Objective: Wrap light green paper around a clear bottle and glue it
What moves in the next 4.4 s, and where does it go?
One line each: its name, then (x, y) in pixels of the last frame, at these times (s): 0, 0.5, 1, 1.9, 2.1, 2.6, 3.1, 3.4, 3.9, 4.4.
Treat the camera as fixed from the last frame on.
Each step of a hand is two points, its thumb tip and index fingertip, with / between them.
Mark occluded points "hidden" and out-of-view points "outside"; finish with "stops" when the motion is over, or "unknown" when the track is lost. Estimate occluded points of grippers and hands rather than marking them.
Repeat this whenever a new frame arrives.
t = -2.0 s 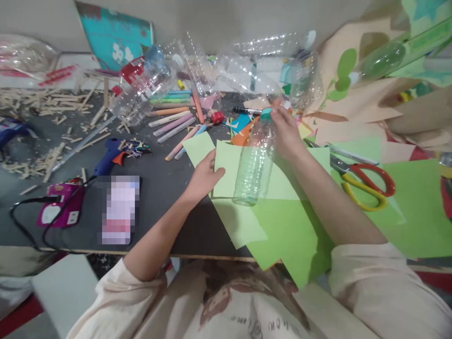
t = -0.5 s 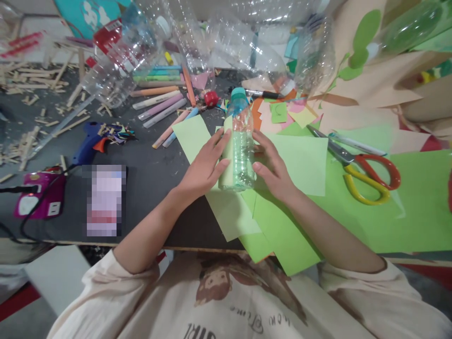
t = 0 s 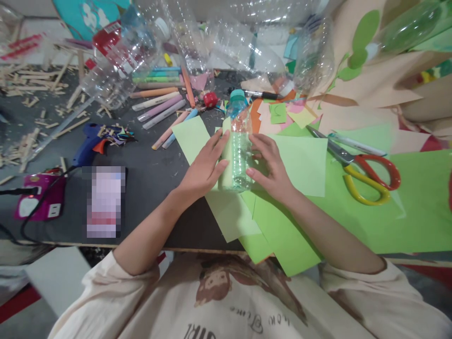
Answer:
light green paper strip: (282, 164) (284, 163) (283, 162) (284, 163) (283, 163) (283, 161) (287, 160) (291, 160) (286, 160) (284, 159)
left hand: (229, 163)/(231, 131) (229, 164)/(231, 131) (229, 163)/(233, 132) (230, 163)/(234, 133) (230, 163)/(234, 134) (232, 168)/(235, 134) (241, 178)/(238, 137) (245, 181)/(241, 138) (237, 179)/(235, 136) (237, 180)/(236, 136)
right hand: (244, 171)/(245, 136) (246, 172)/(244, 139) (242, 169)/(241, 137) (242, 174)/(237, 145) (241, 174)/(236, 146) (240, 172)/(237, 146) (244, 170)/(234, 152) (250, 164)/(248, 139) stops

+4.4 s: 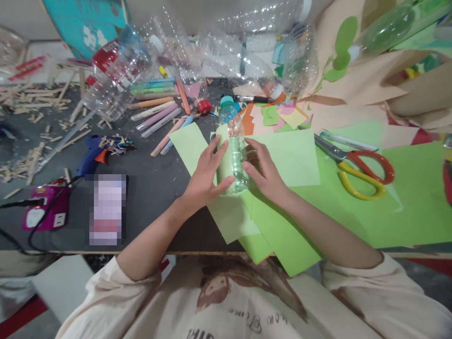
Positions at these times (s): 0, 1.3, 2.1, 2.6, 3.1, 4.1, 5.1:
clear plastic bottle with teal cap: (232, 148) (235, 149) (238, 145) (229, 143) (224, 143) (223, 147) (224, 150)
light green paper strip: (277, 160) (262, 145) (236, 162) (232, 164) (229, 163) (228, 164) (227, 169)
left hand: (234, 182)/(230, 140) (226, 168)/(218, 135) (228, 165)/(224, 139) (232, 171)/(229, 147) (224, 164)/(225, 143) (225, 167)/(220, 144) (236, 174)/(223, 149)
right hand: (242, 164)/(240, 140) (247, 165)/(229, 158) (246, 177)/(232, 168) (243, 188)/(235, 169) (241, 178)/(233, 165) (243, 172)/(237, 152) (236, 179)/(230, 160)

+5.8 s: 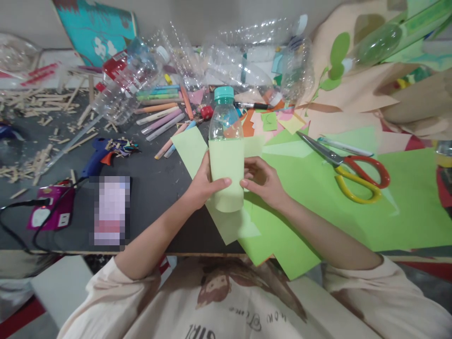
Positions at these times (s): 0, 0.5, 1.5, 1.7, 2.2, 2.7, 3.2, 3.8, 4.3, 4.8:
clear plastic bottle with teal cap: (227, 152) (228, 155) (222, 151) (219, 152) (211, 153) (208, 153) (231, 167) (249, 188) (246, 180) (252, 174)
light green paper strip: (228, 171) (227, 172) (224, 170) (221, 169) (220, 166) (227, 158) (251, 157) (251, 171) (244, 166) (249, 160)
left hand: (234, 179)/(222, 148) (234, 178)/(223, 151) (217, 156)/(222, 147) (214, 156)/(222, 151) (211, 158)/(217, 149) (222, 168)/(215, 142) (221, 163)/(218, 152) (240, 181)/(241, 161) (240, 179)/(236, 156) (243, 192)/(243, 159)
right hand: (237, 184)/(236, 166) (239, 185)/(233, 158) (242, 183)/(231, 163) (243, 179)/(232, 162) (238, 191)/(232, 165) (244, 177)/(241, 152) (279, 147)/(256, 135) (263, 151)/(257, 142) (246, 168)/(252, 144) (250, 166)/(245, 152)

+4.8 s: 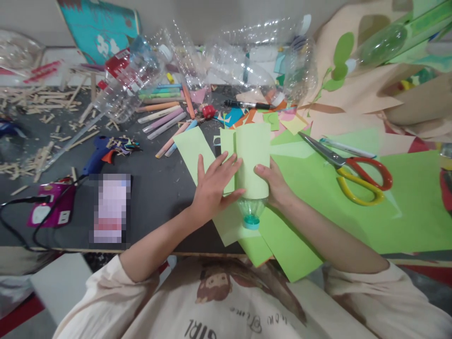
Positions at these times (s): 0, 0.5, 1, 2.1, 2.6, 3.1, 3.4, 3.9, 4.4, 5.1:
clear plastic bottle with teal cap: (253, 174) (253, 175) (251, 183) (256, 170) (258, 167) (258, 167) (260, 165) stops
light green paper strip: (250, 160) (251, 161) (246, 170) (253, 158) (254, 152) (257, 152) (259, 150) stops
blue hot glue gun: (100, 150) (100, 150) (100, 150) (100, 150) (100, 150) (100, 150) (94, 139) (175, 136) (195, 157) (197, 158)
left hand: (244, 192)/(244, 159) (246, 200)/(240, 156) (214, 159)/(222, 137) (228, 171)/(234, 152) (195, 159)/(195, 132) (120, 159)/(96, 163) (116, 145)/(91, 153) (185, 157)/(165, 136) (189, 167)/(191, 149) (188, 165)/(187, 156)
right hand: (251, 166)/(246, 152) (252, 166)/(239, 151) (254, 175)/(232, 166) (258, 161)/(246, 155) (264, 154)/(248, 157) (264, 154)/(246, 153) (264, 154)/(248, 153) (262, 149)/(254, 149) stops

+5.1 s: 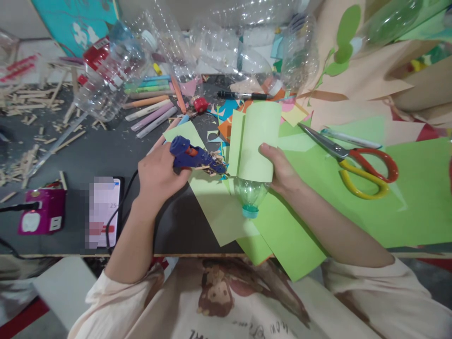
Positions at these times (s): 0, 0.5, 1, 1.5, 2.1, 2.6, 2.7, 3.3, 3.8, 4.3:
clear plastic bottle with teal cap: (256, 158) (255, 160) (253, 165) (251, 171) (249, 173) (249, 174) (249, 173) (249, 173) (255, 161) (254, 163)
light green paper strip: (254, 142) (254, 144) (250, 150) (246, 156) (243, 159) (243, 159) (243, 159) (243, 159) (253, 146) (251, 147)
blue hot glue gun: (191, 156) (189, 154) (185, 149) (177, 143) (169, 138) (164, 135) (164, 135) (164, 132) (176, 148) (186, 151)
left hand: (182, 164)/(180, 155) (181, 164)/(182, 152) (179, 160)/(181, 139) (171, 157)/(170, 141) (165, 152)/(163, 141) (163, 153)/(159, 138) (164, 153)/(159, 138) (164, 153)/(157, 133) (176, 161)/(173, 145) (179, 163)/(180, 142)
right hand: (255, 144)/(247, 146) (253, 148)/(246, 148) (250, 153)/(240, 152) (246, 160)/(238, 156) (243, 167)/(235, 158) (242, 170)/(233, 158) (242, 170)/(233, 158) (243, 169)/(233, 157) (251, 152)/(244, 147) (249, 155)/(245, 150)

